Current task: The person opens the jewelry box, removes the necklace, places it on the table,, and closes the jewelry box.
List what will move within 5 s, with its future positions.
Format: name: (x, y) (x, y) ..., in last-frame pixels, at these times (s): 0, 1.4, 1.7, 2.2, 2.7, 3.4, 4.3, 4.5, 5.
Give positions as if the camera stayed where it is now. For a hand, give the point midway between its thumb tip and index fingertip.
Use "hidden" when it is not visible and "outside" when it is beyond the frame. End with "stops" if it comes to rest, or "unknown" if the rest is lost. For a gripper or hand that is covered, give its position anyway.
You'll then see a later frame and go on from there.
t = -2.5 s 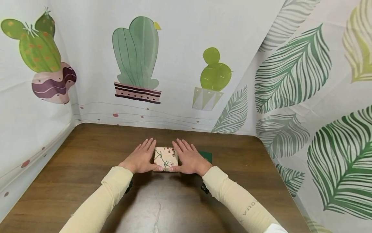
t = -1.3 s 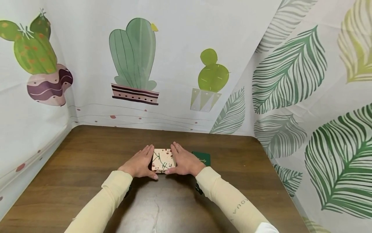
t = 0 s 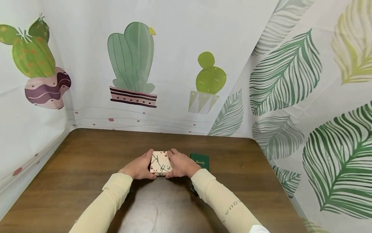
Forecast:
cream floral jewelry box lid: (161, 162) (162, 162) (162, 161) (162, 158) (164, 158) (164, 156) (164, 153) stops
left hand: (156, 166) (155, 166) (155, 164) (155, 162) (155, 160) (155, 159) (157, 155) stops
right hand: (167, 164) (167, 165) (167, 165) (168, 163) (168, 161) (168, 158) (169, 156) stops

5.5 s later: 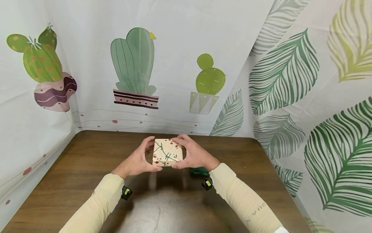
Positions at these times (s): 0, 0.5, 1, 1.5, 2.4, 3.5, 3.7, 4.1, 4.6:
jewelry box base with black lining and necklace: hidden hidden hidden hidden hidden (161, 160) (160, 159) (157, 157) (155, 155)

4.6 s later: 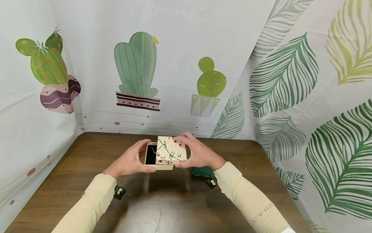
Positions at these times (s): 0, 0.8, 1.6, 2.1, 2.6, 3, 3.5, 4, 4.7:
cream floral jewelry box lid: (171, 150) (173, 150) (174, 150) (177, 151) (178, 151) (180, 151) (182, 151) stops
jewelry box base with black lining and necklace: (157, 157) (156, 156) (153, 156) (150, 155) (148, 155) (146, 154) (144, 154) (141, 153) (138, 155)
left hand: (154, 155) (151, 154) (148, 155) (146, 156) (143, 155) (141, 155) (139, 154) (137, 154) (134, 155)
right hand: (175, 153) (176, 153) (178, 153) (180, 153) (182, 154) (184, 154) (186, 154) stops

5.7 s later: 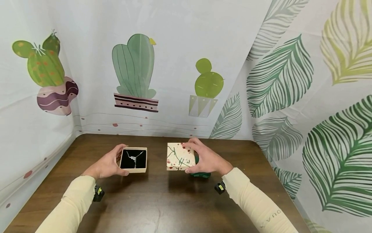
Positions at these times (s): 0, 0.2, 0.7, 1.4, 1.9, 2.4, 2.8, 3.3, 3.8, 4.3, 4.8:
jewelry box base with black lining and necklace: (134, 160) (133, 161) (132, 161) (131, 164) (131, 164) (130, 165) stops
left hand: (130, 161) (128, 161) (127, 163) (126, 165) (126, 166) (126, 167) (125, 167) (124, 169) stops

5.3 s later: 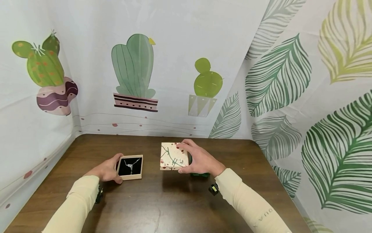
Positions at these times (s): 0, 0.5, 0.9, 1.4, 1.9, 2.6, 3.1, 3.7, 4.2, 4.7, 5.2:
cream floral jewelry box lid: (174, 156) (174, 155) (172, 155) (171, 156) (171, 159) (170, 161) (169, 162) (169, 163) stops
right hand: (178, 159) (178, 159) (176, 159) (175, 160) (174, 162) (174, 165) (173, 166) (173, 167) stops

